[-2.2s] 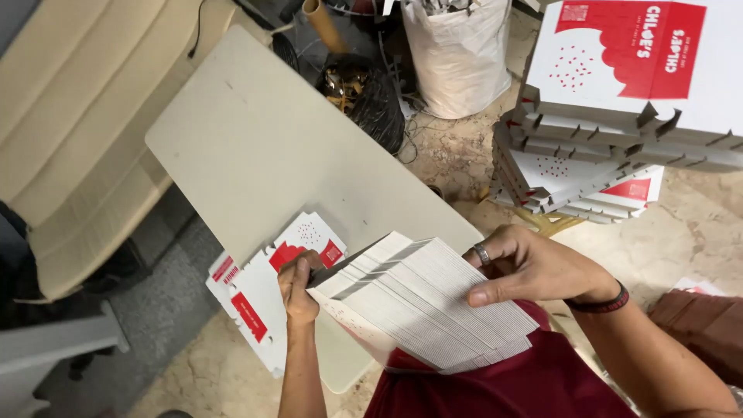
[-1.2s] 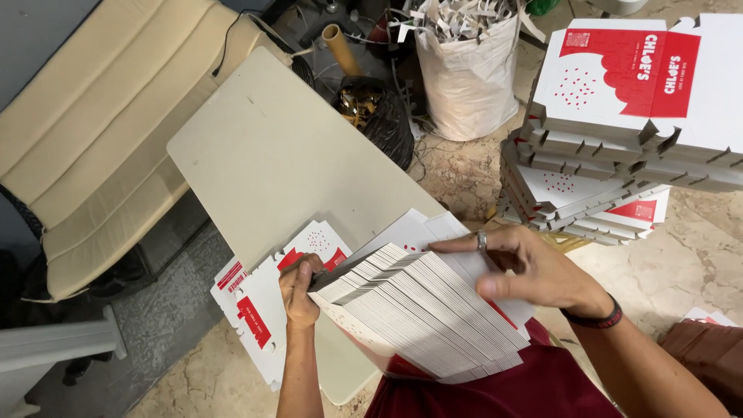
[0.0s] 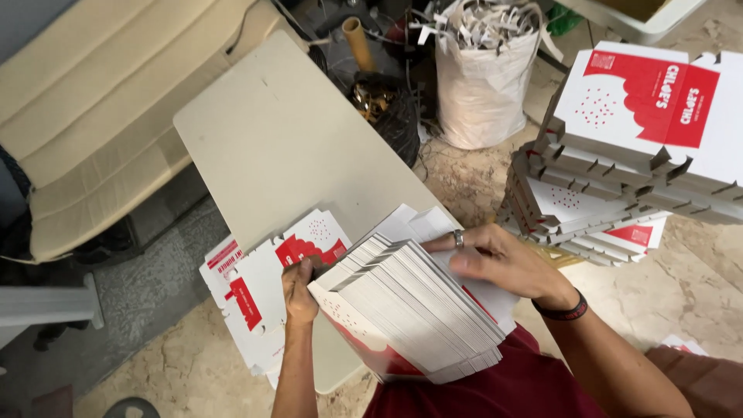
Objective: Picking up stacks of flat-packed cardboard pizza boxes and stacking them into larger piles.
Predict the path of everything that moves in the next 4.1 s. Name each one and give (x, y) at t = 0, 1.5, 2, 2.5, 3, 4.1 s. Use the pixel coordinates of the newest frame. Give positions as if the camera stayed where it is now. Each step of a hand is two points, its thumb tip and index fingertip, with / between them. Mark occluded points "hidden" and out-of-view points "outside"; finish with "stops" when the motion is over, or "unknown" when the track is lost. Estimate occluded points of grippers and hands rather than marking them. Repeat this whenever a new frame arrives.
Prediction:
left hand: (307, 262)/(323, 280) (307, 265)/(320, 284) (306, 258)/(307, 282) (310, 254)/(309, 280) stops
right hand: (451, 259)/(422, 248) (435, 292)/(415, 258) (445, 256)/(419, 214) (435, 283)/(416, 226) (451, 254)/(408, 233) (440, 253)/(413, 233)

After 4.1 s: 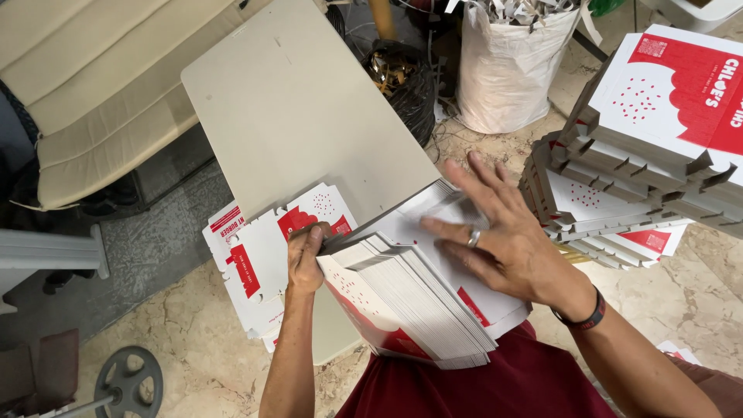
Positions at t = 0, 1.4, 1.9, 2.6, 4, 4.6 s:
right hand: (450, 244)/(424, 221) (446, 278)/(426, 224) (453, 258)/(410, 229) (431, 292)/(411, 237) (435, 290)/(411, 230) (434, 284)/(407, 228)

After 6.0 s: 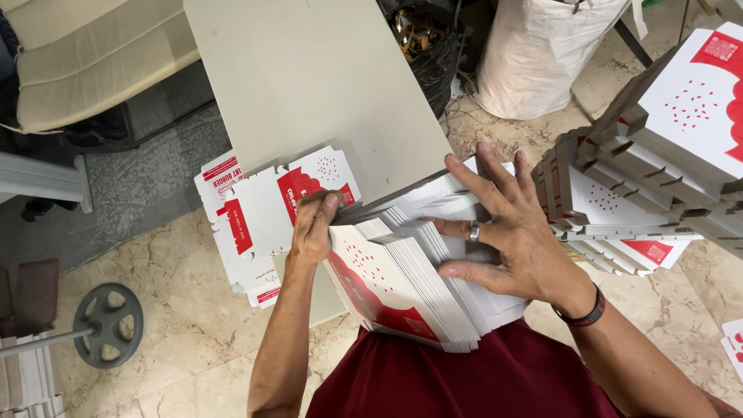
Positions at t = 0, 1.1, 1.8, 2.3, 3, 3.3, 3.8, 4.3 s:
right hand: (439, 272)/(430, 229) (431, 261)/(422, 216) (427, 276)/(411, 217) (435, 253)/(417, 209) (443, 247)/(406, 222) (429, 268)/(412, 220) (427, 270)/(411, 224) (430, 248)/(427, 235)

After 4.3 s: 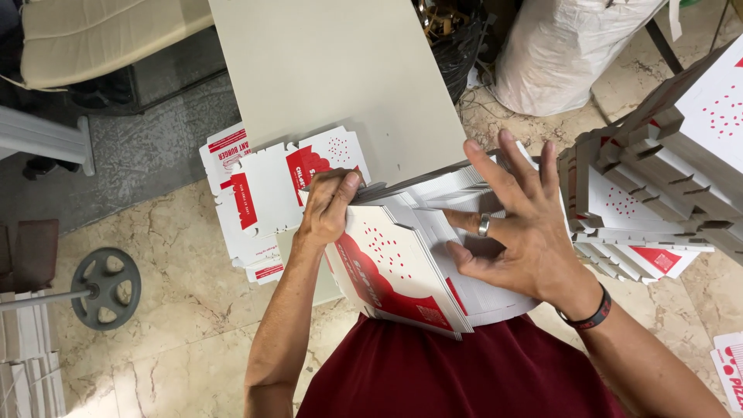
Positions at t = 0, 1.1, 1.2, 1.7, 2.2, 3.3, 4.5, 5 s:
stack of flat red-and-white Chloe's boxes: (427, 248) (384, 220) (380, 213) (388, 226) (383, 225) (370, 229) (308, 219) (308, 219)
left hand: (353, 175)/(341, 200) (404, 169)/(396, 189) (406, 171)/(393, 189) (424, 177)/(412, 171) (270, 193)/(239, 205) (333, 260)/(331, 264) (258, 199)/(246, 200) (265, 200)/(248, 202)
right hand: (449, 238)/(449, 224) (444, 217)/(441, 192) (433, 231)/(453, 189) (450, 240)/(470, 196) (449, 235)/(472, 194) (483, 187)/(468, 196) (351, 164)/(363, 168) (346, 163)/(364, 162)

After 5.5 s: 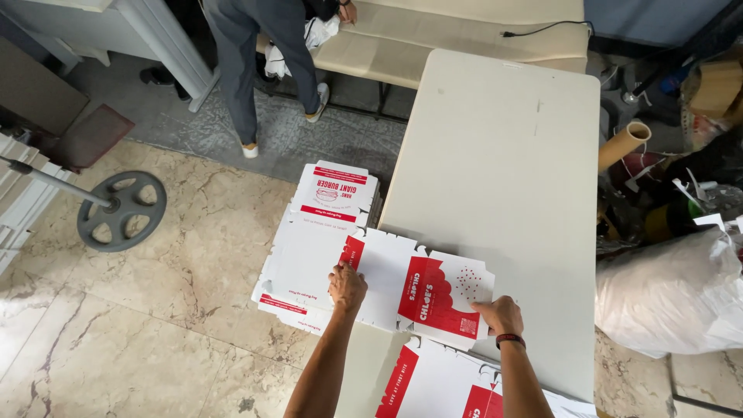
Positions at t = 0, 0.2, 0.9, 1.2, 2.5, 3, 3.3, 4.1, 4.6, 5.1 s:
stack of flat red-and-white Chloe's boxes: (413, 284) (413, 285) (440, 292) (432, 302) outside outside outside outside outside outside
left hand: (362, 275)/(341, 263) (360, 273)/(341, 262) (362, 281)/(362, 278) (361, 299)/(360, 278) (459, 381)/(476, 352) outside outside outside outside outside
right hand: (471, 304)/(490, 310) (471, 297)/(476, 304) (503, 320)/(524, 311) (502, 323)/(519, 294) outside/(634, 412) outside outside outside outside outside

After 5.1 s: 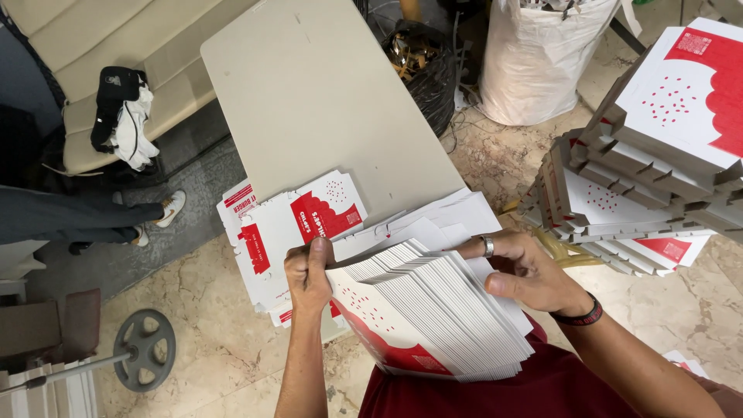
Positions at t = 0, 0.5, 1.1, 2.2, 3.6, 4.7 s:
stack of flat red-and-white Chloe's boxes: (418, 228) (418, 228) (418, 228) (411, 272) (402, 257) (406, 261)
stack of flat red-and-white Chloe's boxes: (424, 311) (420, 309) (376, 296) (287, 228) stops
left hand: (314, 243)/(324, 280) (309, 248)/(319, 285) (278, 243)/(285, 281) (339, 243)/(331, 223) (415, 250)/(406, 224) (432, 262)/(428, 231)
right hand: (485, 281)/(448, 261) (472, 292)/(439, 257) (395, 311)/(411, 213) (493, 220)/(516, 216) (469, 217)/(502, 221) (464, 218)/(501, 220)

